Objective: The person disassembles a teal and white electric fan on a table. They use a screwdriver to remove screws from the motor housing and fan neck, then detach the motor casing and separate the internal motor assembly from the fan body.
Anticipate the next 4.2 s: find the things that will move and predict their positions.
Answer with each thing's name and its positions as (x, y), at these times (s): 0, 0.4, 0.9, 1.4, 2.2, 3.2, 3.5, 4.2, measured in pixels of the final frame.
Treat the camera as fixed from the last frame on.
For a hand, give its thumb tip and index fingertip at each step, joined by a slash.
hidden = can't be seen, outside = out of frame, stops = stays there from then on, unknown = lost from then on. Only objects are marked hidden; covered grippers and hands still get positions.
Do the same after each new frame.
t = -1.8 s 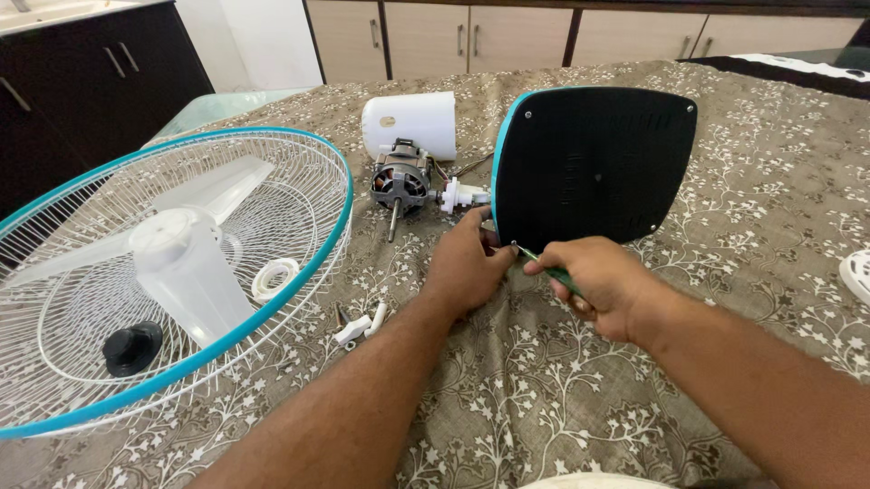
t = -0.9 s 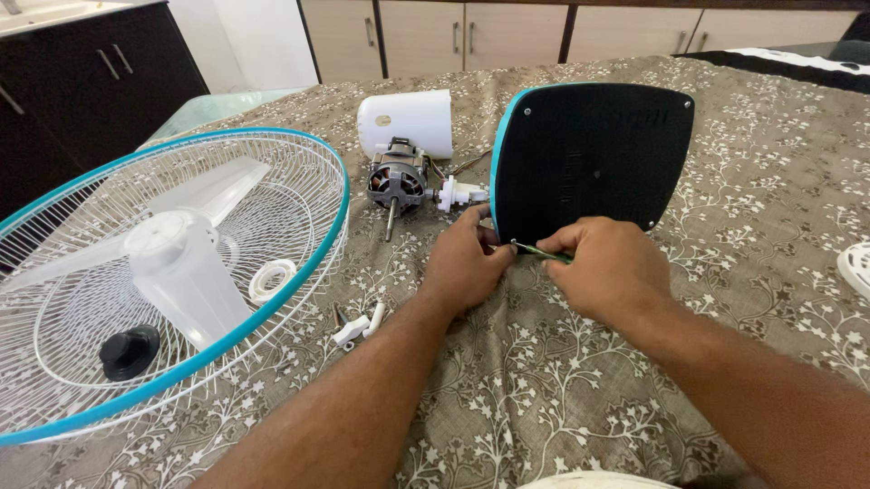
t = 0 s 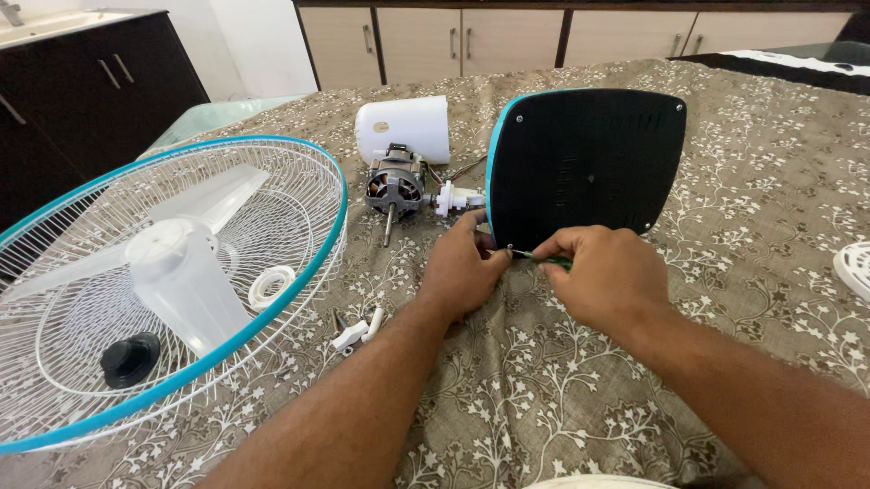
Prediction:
green-handled screwdriver: (551, 259) (552, 278) (541, 296) (542, 293) (544, 290) (549, 264) (537, 258) (549, 258)
right hand: (545, 273)/(546, 263) (554, 266)/(537, 277) (545, 286)/(518, 277) (548, 282)/(521, 277) (543, 277)/(528, 282) (539, 270)/(550, 245) (546, 258)/(562, 268) (544, 265)/(558, 239)

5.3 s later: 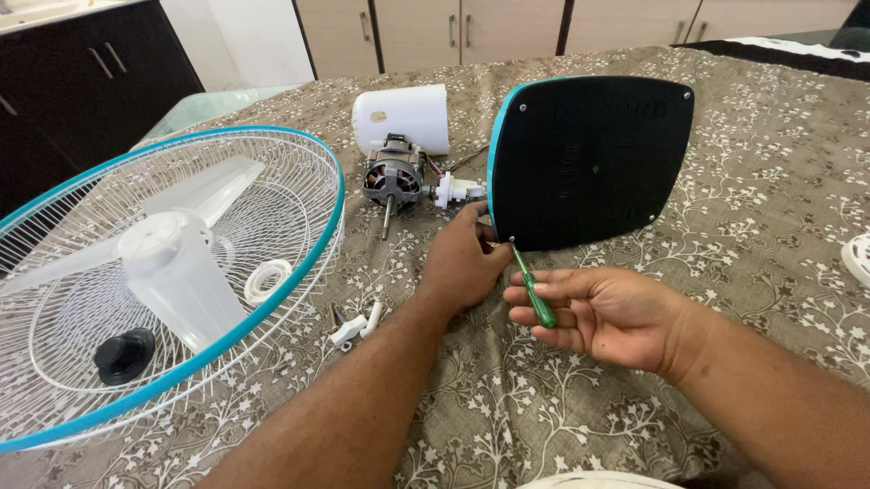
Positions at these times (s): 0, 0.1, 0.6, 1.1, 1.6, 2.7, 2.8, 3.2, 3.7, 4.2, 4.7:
green-handled screwdriver: (533, 288) (533, 288) (533, 286) (537, 280) (544, 267) (549, 272) (550, 271) (554, 272) (552, 279) stops
right hand: (542, 283)/(516, 282) (542, 282)/(516, 281) (541, 279)/(516, 277) (537, 272)/(524, 271) (537, 242)/(521, 265) (544, 256)/(520, 261) (540, 258)/(521, 261) (551, 253)/(528, 261) (546, 265)/(528, 269) (537, 264)/(535, 272) (542, 264)/(524, 266)

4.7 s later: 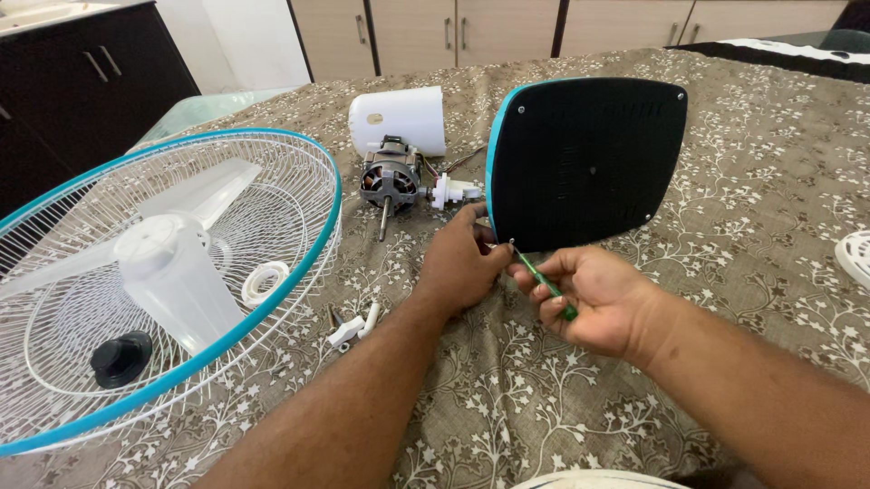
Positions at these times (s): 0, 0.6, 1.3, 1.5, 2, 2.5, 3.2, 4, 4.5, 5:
green-handled screwdriver: (545, 284) (550, 284) (558, 268) (544, 255) (532, 250) (536, 250) (568, 266) hidden hidden hidden
left hand: (507, 252)/(488, 208) (510, 251)/(485, 206) (505, 250)/(484, 207) (505, 249)/(485, 207) (506, 248)/(486, 207) (507, 250)/(485, 208) (497, 254)/(488, 209) (482, 245)/(490, 210) stops
right hand: (538, 266)/(521, 269) (539, 264)/(522, 273) (550, 251)/(550, 262) (539, 265)/(548, 259) (541, 256)/(547, 264) (549, 254)/(557, 263) (561, 275)/(558, 254) (510, 249)/(519, 246) stops

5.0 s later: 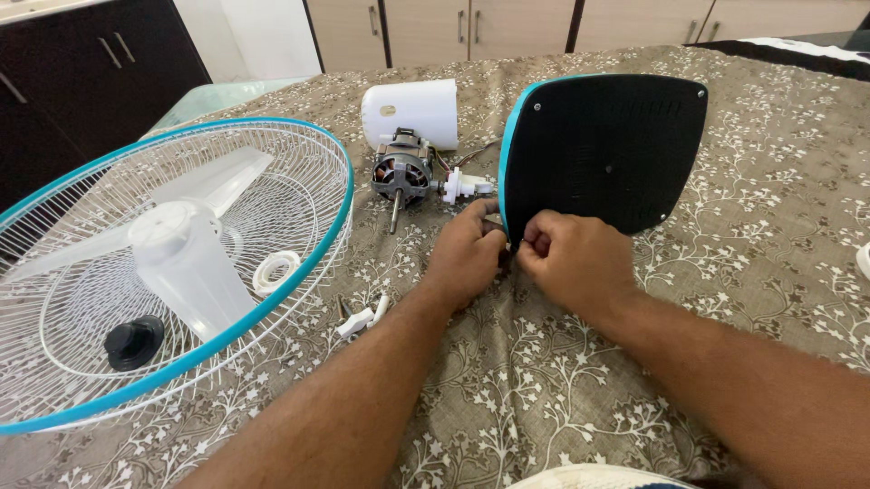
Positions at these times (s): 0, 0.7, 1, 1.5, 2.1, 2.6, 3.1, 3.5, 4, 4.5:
left hand: (498, 236)/(504, 208) (497, 235)/(503, 207) (496, 235)/(502, 209) (498, 234)/(501, 208) (497, 234)/(500, 208) (499, 236)/(499, 206) (495, 234)/(499, 208) (494, 233)/(499, 207) (494, 231)/(496, 205) (511, 253)/(509, 259)
right hand: (523, 244)/(533, 240) (522, 245)/(532, 246) (524, 247)/(535, 243) (519, 241)/(529, 248) (520, 250)/(535, 246) (519, 238)/(531, 251) (524, 248)/(526, 243) (518, 253)/(528, 240) (526, 249)/(527, 242) (511, 259)/(532, 225)

